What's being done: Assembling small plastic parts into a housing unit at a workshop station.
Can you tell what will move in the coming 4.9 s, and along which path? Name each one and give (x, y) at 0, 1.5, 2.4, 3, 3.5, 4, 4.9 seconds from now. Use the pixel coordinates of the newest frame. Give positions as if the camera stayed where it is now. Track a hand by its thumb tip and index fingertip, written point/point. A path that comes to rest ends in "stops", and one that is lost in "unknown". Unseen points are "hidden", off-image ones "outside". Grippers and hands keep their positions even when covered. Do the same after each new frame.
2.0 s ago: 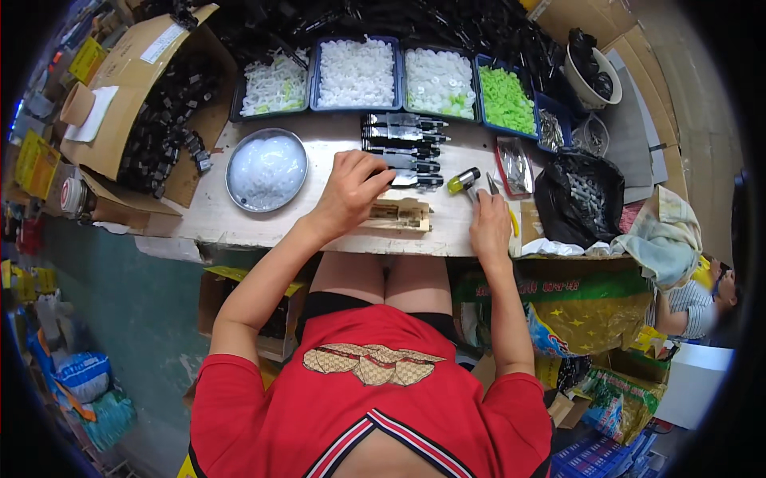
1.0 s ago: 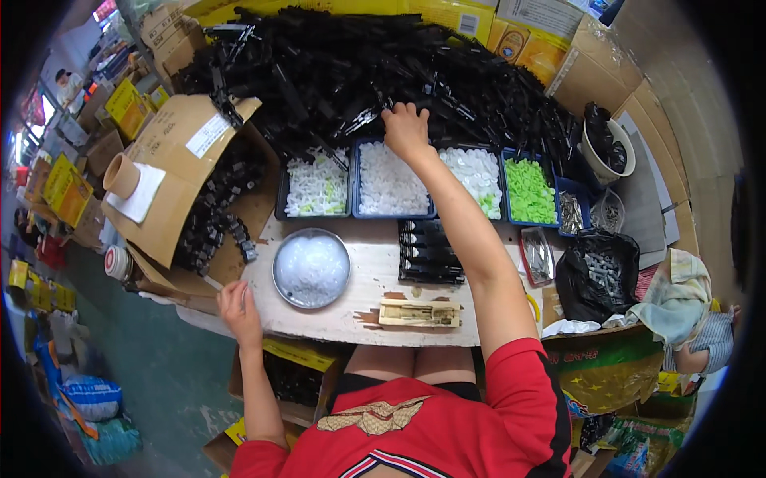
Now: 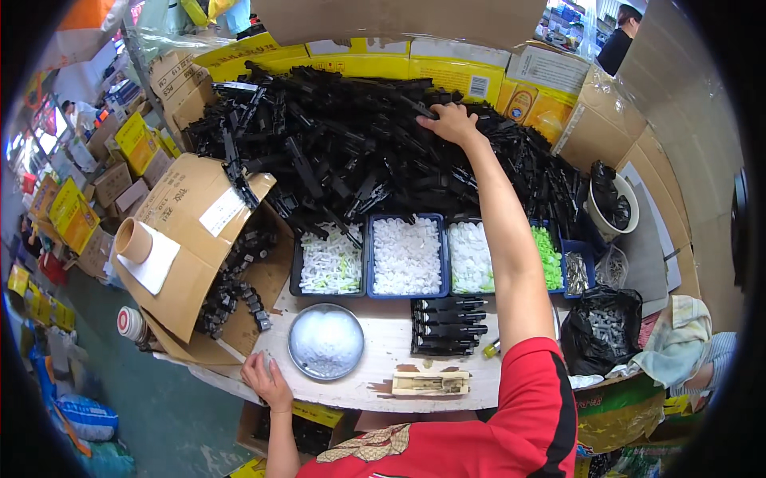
black housing base: (429, 114) (433, 398) (429, 402) (437, 400) stops
small white plastic gear: hidden hidden hidden hidden hidden (399, 249) (431, 386)
thin metal axle pin: hidden hidden hidden hidden hidden (547, 313) (435, 381)
wooden assembly jig: (431, 384) (428, 390) (425, 402) (435, 402) stops
left hand: (272, 362)/(263, 354) (263, 340)/(255, 330) (404, 370)/(399, 365) (409, 349)/(401, 342) (406, 259)/(400, 245) (400, 251)/(399, 246) (428, 391)/(430, 367)
right hand: (420, 120)/(434, 106) (409, 388)/(402, 367) (430, 382)/(427, 376) (507, 338)/(505, 332) (549, 318)/(547, 315) (551, 317)/(551, 310) (442, 381)/(440, 379)

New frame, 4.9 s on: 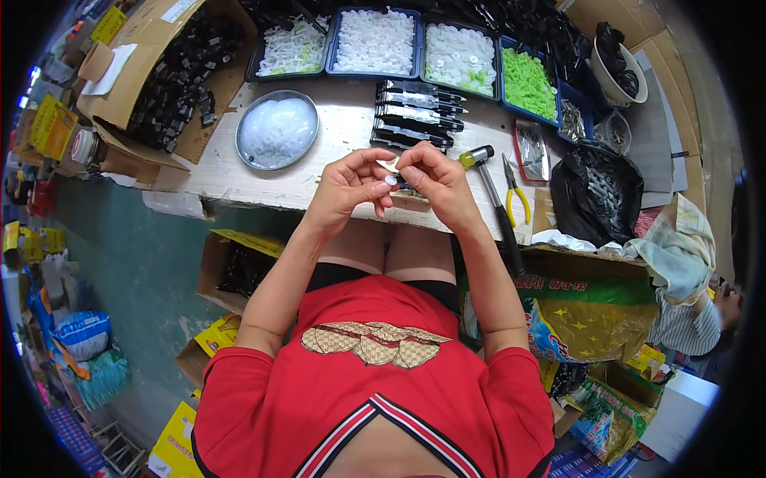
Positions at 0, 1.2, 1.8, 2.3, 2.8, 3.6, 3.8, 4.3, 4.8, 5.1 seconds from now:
small white plastic gear: (390, 179) (371, 170) (373, 173) (373, 172) (373, 171) hidden hidden hidden hidden hidden
small white plastic gear: hidden hidden hidden hidden hidden hidden hidden (446, 84) (418, 185) (416, 190)
thin metal axle pin: hidden hidden hidden hidden hidden hidden hidden (541, 157) (428, 167) (422, 174)
left hand: (386, 184)/(392, 156) (366, 172)/(370, 161) (367, 176)/(370, 163) (366, 177)/(370, 165) (371, 177)/(370, 166) (444, 73)/(446, 71) (443, 71)/(445, 70) (445, 86)/(447, 83) (413, 187)/(423, 178) (410, 189)/(419, 180)
right hand: (404, 171)/(402, 170) (386, 175)/(387, 172) (385, 175)/(383, 171) (386, 175)/(383, 170) (385, 174)/(383, 170) (530, 169)/(533, 165) (533, 165)/(532, 163) (541, 160)/(542, 153) (433, 169)/(430, 158) (424, 173)/(423, 164)

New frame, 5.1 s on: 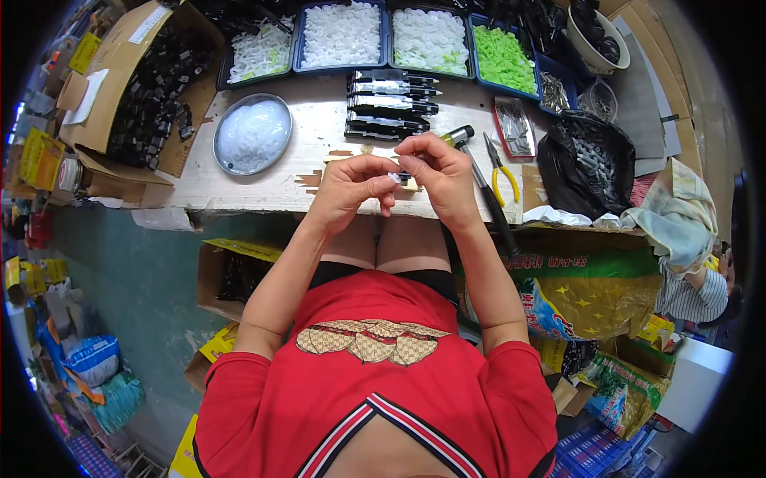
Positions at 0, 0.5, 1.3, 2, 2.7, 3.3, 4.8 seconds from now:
small white plastic gear: (394, 178) (382, 167) (362, 169) hidden hidden hidden hidden
small green plastic gear: hidden hidden hidden hidden hidden (509, 52) (371, 176)
left hand: (388, 178)/(396, 168) (372, 165)/(378, 159) (356, 182)/(358, 163) (357, 175)/(357, 163) (481, 69)/(483, 71) (510, 55)/(508, 52) (360, 181)/(364, 172)
right hand: (400, 160)/(398, 151) (394, 167)/(392, 157) (376, 176)/(373, 169) (421, 158)/(418, 152) (507, 168)/(505, 162) (502, 115)/(498, 114) (375, 168)/(373, 168)

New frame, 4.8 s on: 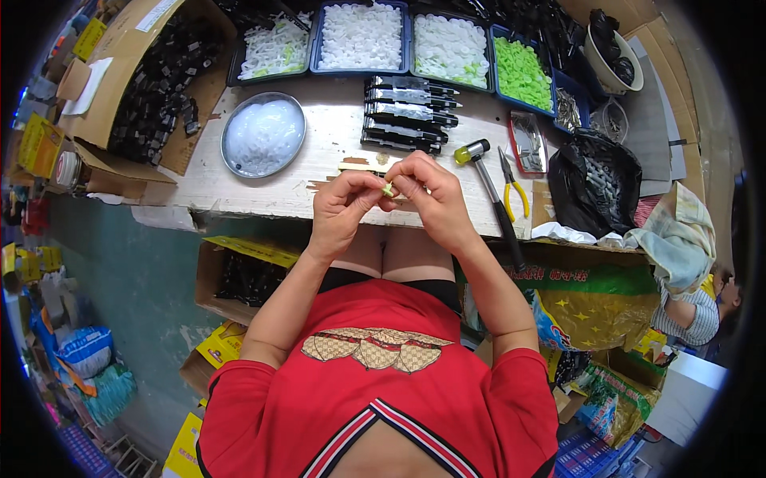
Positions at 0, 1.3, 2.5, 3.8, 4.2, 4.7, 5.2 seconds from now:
gray plastic plunger: hidden hidden hidden (573, 148) (528, 163) (382, 175) (376, 179)
left hand: (377, 193)/(381, 184) (378, 188)/(377, 182) (306, 82)/(305, 84) (270, 152)/(269, 148) (266, 148)/(265, 141) (338, 157)/(342, 153) (355, 162)/(357, 161)
right hand: (393, 181)/(391, 181) (393, 189)/(392, 183) (592, 185)/(597, 176) (575, 157)/(578, 143) (529, 170)/(531, 158) (392, 187)/(394, 174) (396, 188)/(396, 176)

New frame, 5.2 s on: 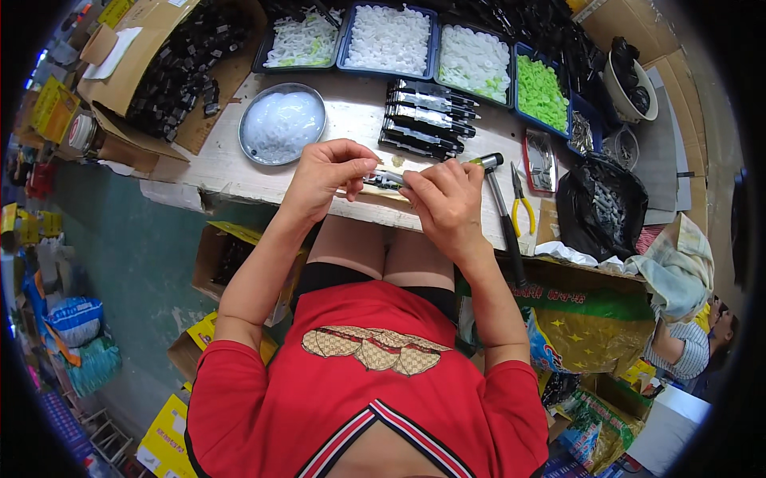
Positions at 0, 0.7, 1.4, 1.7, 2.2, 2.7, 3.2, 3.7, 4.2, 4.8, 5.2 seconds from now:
black housing cover: hidden hidden hidden hidden hidden hidden (549, 40) (432, 153) (382, 176) (388, 179) (403, 182)
gray plastic plunger: (393, 178) (428, 188) (419, 186) (418, 187) (421, 186) (418, 189) (418, 189) (418, 189) hidden hidden hidden
left hand: (373, 160)/(374, 159) (389, 187)/(390, 173) (394, 189)/(396, 170) (394, 191)/(395, 177) (393, 189)/(393, 187) (387, 192)/(387, 188) (385, 202)/(386, 196) (379, 192)/(379, 162) (367, 188)/(367, 159) (365, 190)/(372, 166) (358, 187)/(400, 181)
right hand: (410, 190)/(411, 178) (444, 198)/(447, 190) (433, 196)/(436, 189) (431, 195)/(433, 189) (429, 192)/(443, 188) (543, 87)/(541, 85) (544, 46)/(546, 43) (439, 170)/(444, 147) (393, 190)/(392, 170) (414, 190)/(417, 166) (492, 190)/(496, 182)

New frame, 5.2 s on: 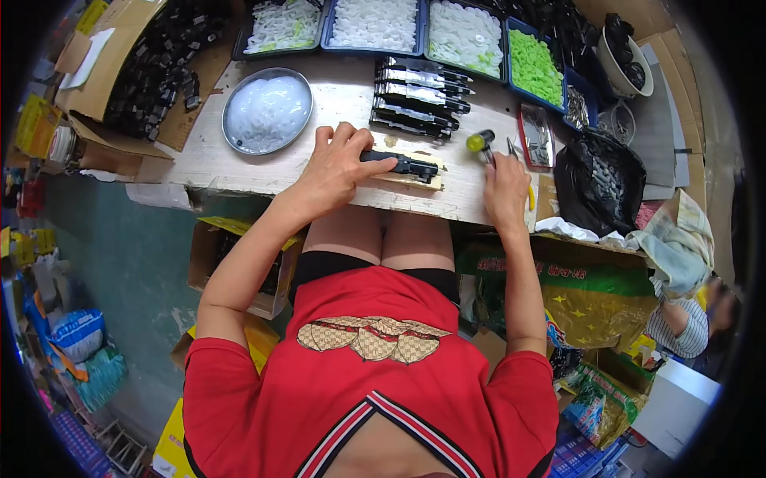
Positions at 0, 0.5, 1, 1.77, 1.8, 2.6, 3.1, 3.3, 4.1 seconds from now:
yellow-headed mallet: (504, 189) (484, 204) (480, 212) (458, 177) (458, 176) (489, 176) (503, 200) stops
black housing base: (397, 167) (397, 167) (397, 167) (397, 167) (397, 167) (397, 168) (440, 79) (441, 75) hidden
black housing cover: (397, 163) (399, 163) (401, 164) (390, 163) (391, 164) (397, 165) (441, 75) (442, 71) hidden
left hand: (351, 171)/(394, 163) (355, 165)/(397, 164) (363, 165)/(397, 165) (361, 168)/(382, 134) (361, 168)/(380, 139) (376, 182)/(394, 165) (410, 87)/(434, 75) (408, 71)/(433, 64) (199, 101)/(196, 92)
right hand: (489, 168)/(492, 159) (454, 182)/(455, 164) (443, 187)/(443, 173) (415, 149)/(421, 147) (416, 147)/(420, 144) (456, 141)/(455, 132) (507, 166)/(506, 151) (509, 119)/(508, 107) outside

